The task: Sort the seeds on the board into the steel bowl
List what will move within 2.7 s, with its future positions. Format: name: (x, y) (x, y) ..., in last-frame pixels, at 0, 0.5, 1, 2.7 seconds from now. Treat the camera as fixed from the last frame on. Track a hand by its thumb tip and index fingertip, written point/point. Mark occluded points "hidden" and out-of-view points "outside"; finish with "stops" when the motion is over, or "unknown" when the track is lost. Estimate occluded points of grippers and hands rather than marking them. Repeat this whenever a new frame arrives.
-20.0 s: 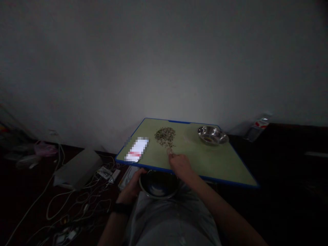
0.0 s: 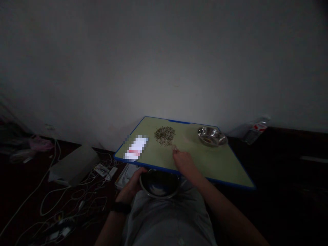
clear pink plastic scraper: (185, 140) (185, 140) (180, 136) (171, 137)
right hand: (178, 155)/(175, 151) (188, 147)/(184, 140) (184, 136)/(183, 136) (171, 134)/(170, 133)

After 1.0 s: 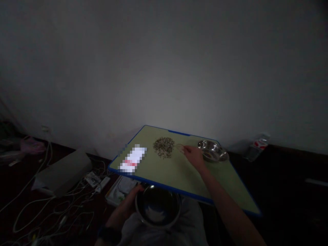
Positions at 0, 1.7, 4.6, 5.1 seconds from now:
clear pink plastic scraper: (180, 148) (170, 148) (164, 156) (165, 157)
right hand: (184, 148)/(183, 148) (171, 146)/(169, 144) (167, 153)/(166, 154) (167, 154)/(165, 155)

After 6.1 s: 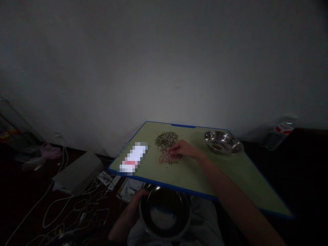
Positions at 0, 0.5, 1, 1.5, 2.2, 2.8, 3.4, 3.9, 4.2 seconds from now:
clear pink plastic scraper: (167, 158) (167, 159) (167, 159) (168, 157) (171, 159) (171, 158) (174, 154) (172, 154) (170, 154)
right hand: (170, 154)/(168, 153) (171, 155)/(169, 154) (171, 156)/(169, 155) (173, 155)/(171, 153) (176, 157)/(174, 156) (175, 156)/(174, 155) (177, 151)/(175, 150) (173, 152)/(172, 150) (173, 153)/(171, 152)

